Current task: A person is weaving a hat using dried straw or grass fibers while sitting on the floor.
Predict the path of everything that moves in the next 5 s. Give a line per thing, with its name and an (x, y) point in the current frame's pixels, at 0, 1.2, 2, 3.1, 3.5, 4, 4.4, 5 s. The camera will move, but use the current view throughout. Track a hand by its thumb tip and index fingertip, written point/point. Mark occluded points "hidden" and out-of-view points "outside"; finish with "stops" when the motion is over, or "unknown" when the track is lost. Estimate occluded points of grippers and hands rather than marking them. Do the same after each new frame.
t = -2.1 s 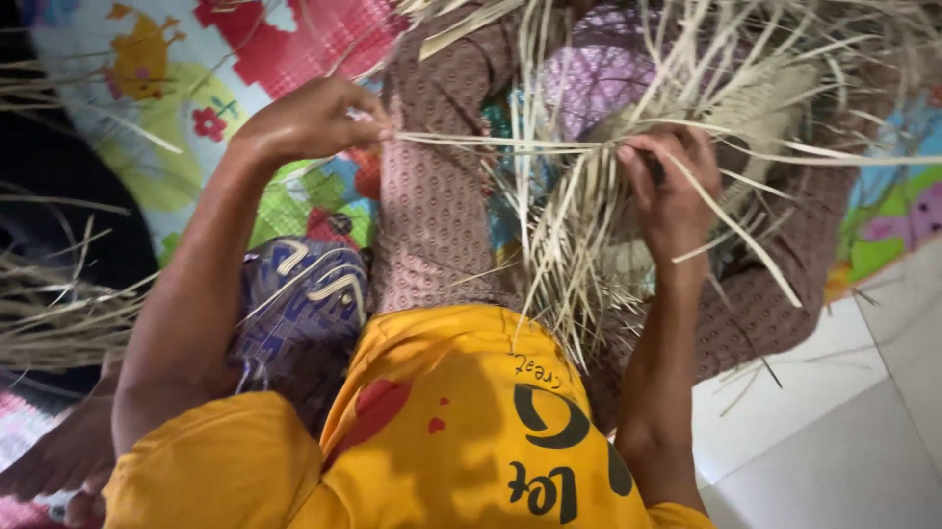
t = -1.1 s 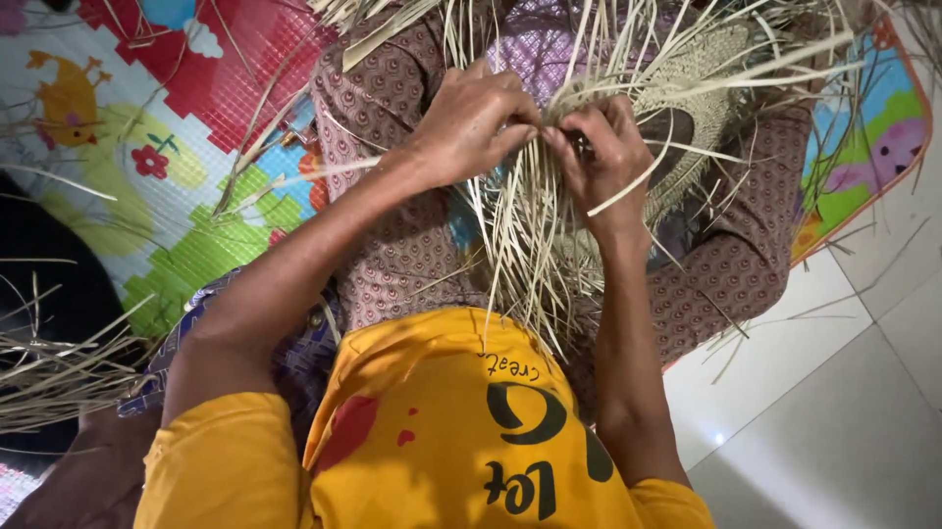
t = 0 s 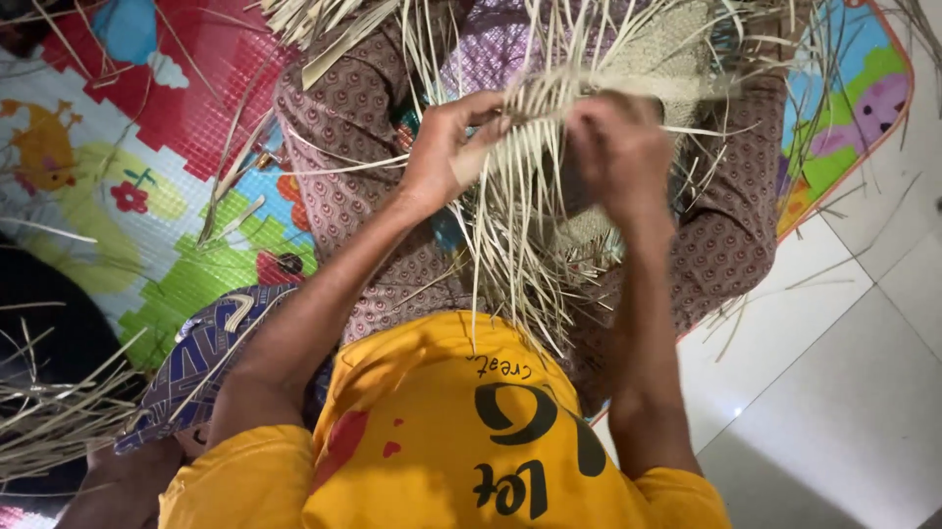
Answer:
partly woven straw hat with loose strands: (596, 135) (615, 150) stops
left hand: (504, 118)/(520, 99) (519, 139)/(531, 112) (518, 140)/(526, 104) (511, 147)/(512, 140) (510, 146)/(516, 123) (523, 147)/(520, 138) (518, 139)/(518, 120) (527, 140)/(525, 138)
right hand: (584, 113)/(580, 115) (556, 191)/(553, 174) (547, 177)/(549, 155) (536, 127)/(523, 140) (522, 156)/(515, 146) (532, 130)/(536, 112) (528, 151)/(524, 146) (533, 131)/(537, 118)

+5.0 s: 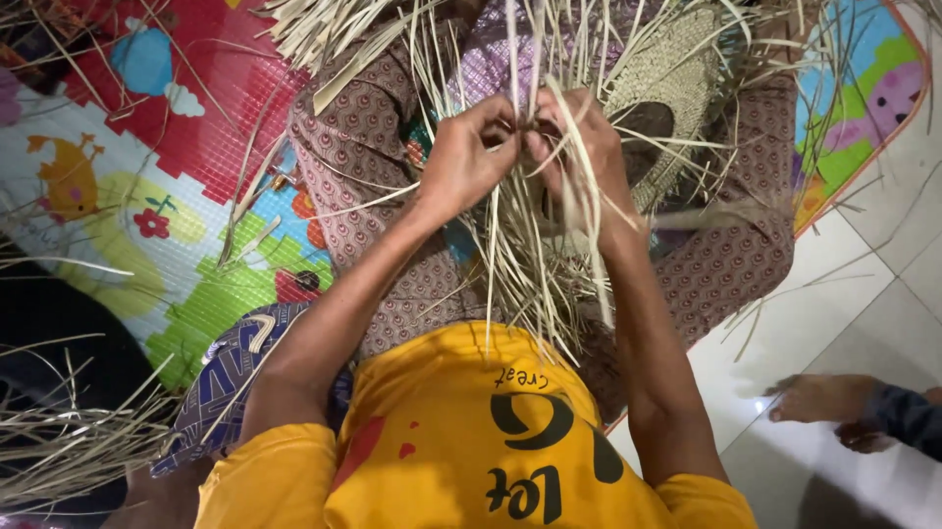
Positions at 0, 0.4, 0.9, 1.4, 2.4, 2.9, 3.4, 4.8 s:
partly woven straw hat with loose strands: (614, 140) (612, 139) (612, 140) (610, 135) (612, 137) (616, 141) (606, 149) (618, 172)
left hand: (523, 141)/(521, 139) (517, 141)/(511, 145) (529, 142)/(514, 147) (519, 135)/(517, 129) (520, 141)/(528, 136) (530, 141)/(531, 134) (537, 137)/(536, 137) (549, 127)/(536, 121)
right hand: (526, 132)/(530, 118) (535, 150)/(536, 138) (538, 143)/(544, 122) (565, 112)/(561, 98) (533, 125)/(536, 113) (579, 134)/(578, 134) (513, 222)/(549, 192) (637, 326)/(625, 319)

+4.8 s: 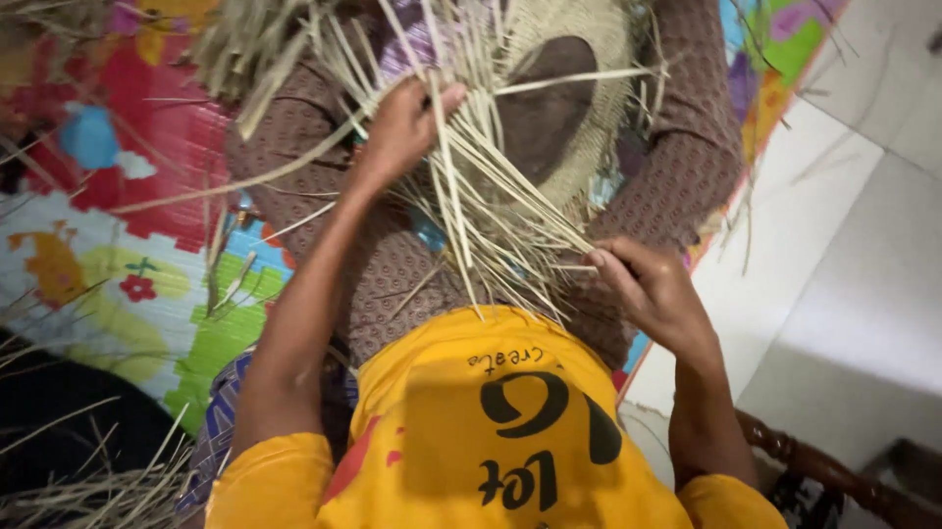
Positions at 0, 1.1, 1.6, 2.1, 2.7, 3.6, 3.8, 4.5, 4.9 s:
left hand: (459, 92)/(455, 91) (452, 99)/(438, 90) (433, 89)/(415, 109) (476, 124)/(472, 121) (471, 123)/(458, 120) (467, 120)/(462, 123) (472, 122)/(465, 125) (476, 120)/(459, 104) (479, 121)/(473, 106)
right hand: (596, 263)/(584, 260) (723, 257)/(713, 258) (644, 207)/(674, 144) (494, 175)/(490, 149) (508, 98)/(498, 96) (472, 80)/(482, 85) (481, 67)/(483, 75) (517, 106)/(504, 99) (508, 108)/(496, 100)

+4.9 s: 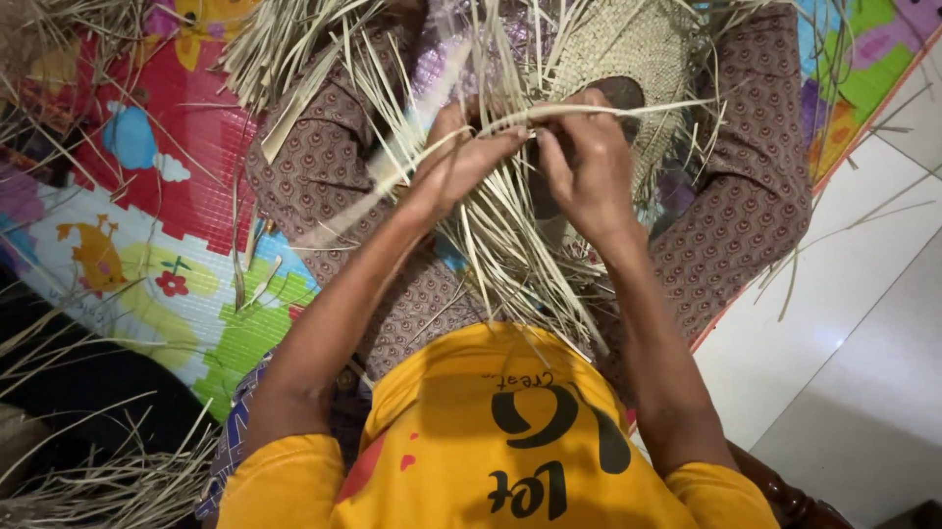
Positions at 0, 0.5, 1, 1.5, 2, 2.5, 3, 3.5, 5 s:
left hand: (518, 140)/(513, 125) (521, 135)/(513, 113) (509, 117)/(507, 116) (523, 132)/(504, 108) (519, 125)/(495, 99) (519, 128)/(500, 98) (518, 138)/(478, 83) (517, 129)/(508, 111) (510, 138)/(492, 116)
right hand: (549, 129)/(537, 120) (540, 137)/(532, 112) (527, 144)/(521, 125) (477, 247)/(474, 248) (605, 170)/(605, 169) (544, 144)/(544, 139) (557, 106)/(546, 111) (539, 140)/(518, 124) (518, 23)/(527, 29)

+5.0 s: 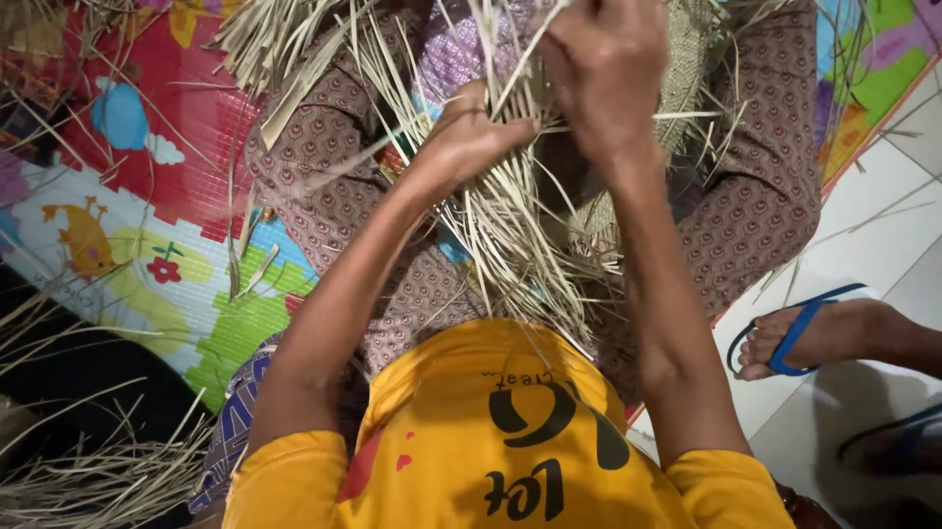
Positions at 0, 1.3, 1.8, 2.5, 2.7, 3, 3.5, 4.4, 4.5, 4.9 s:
left hand: (525, 132)/(506, 108) (544, 119)/(491, 90) (548, 120)/(490, 71) (490, 59)/(489, 73) outside (436, 117)/(434, 118) (460, 134)/(453, 119) (459, 129)/(466, 124) (463, 131)/(473, 127) (475, 122)/(478, 118)
right hand: (541, 11)/(549, 18) (506, 280)/(502, 285) (545, 152)/(542, 137) (414, 207)/(396, 174) (411, 201)/(376, 172) (405, 196)/(380, 182) (412, 242)/(351, 218) (501, 111)/(512, 111) (502, 110)/(511, 109) (546, 123)/(549, 112)

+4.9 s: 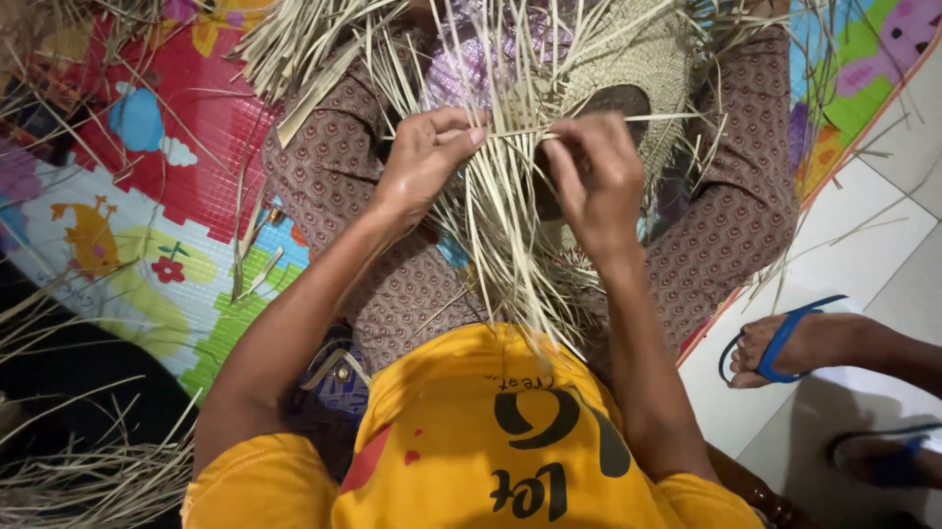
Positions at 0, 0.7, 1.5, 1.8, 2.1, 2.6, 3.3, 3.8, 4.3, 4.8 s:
right hand: (549, 138)/(552, 129) (517, 159)/(512, 140) (489, 124)/(495, 133) (493, 158)/(491, 157) (485, 112)/(482, 110) (495, 157)/(486, 159) (493, 84)/(498, 98) (504, 151)/(508, 155) (493, 80)/(499, 87) (511, 125)/(515, 119)

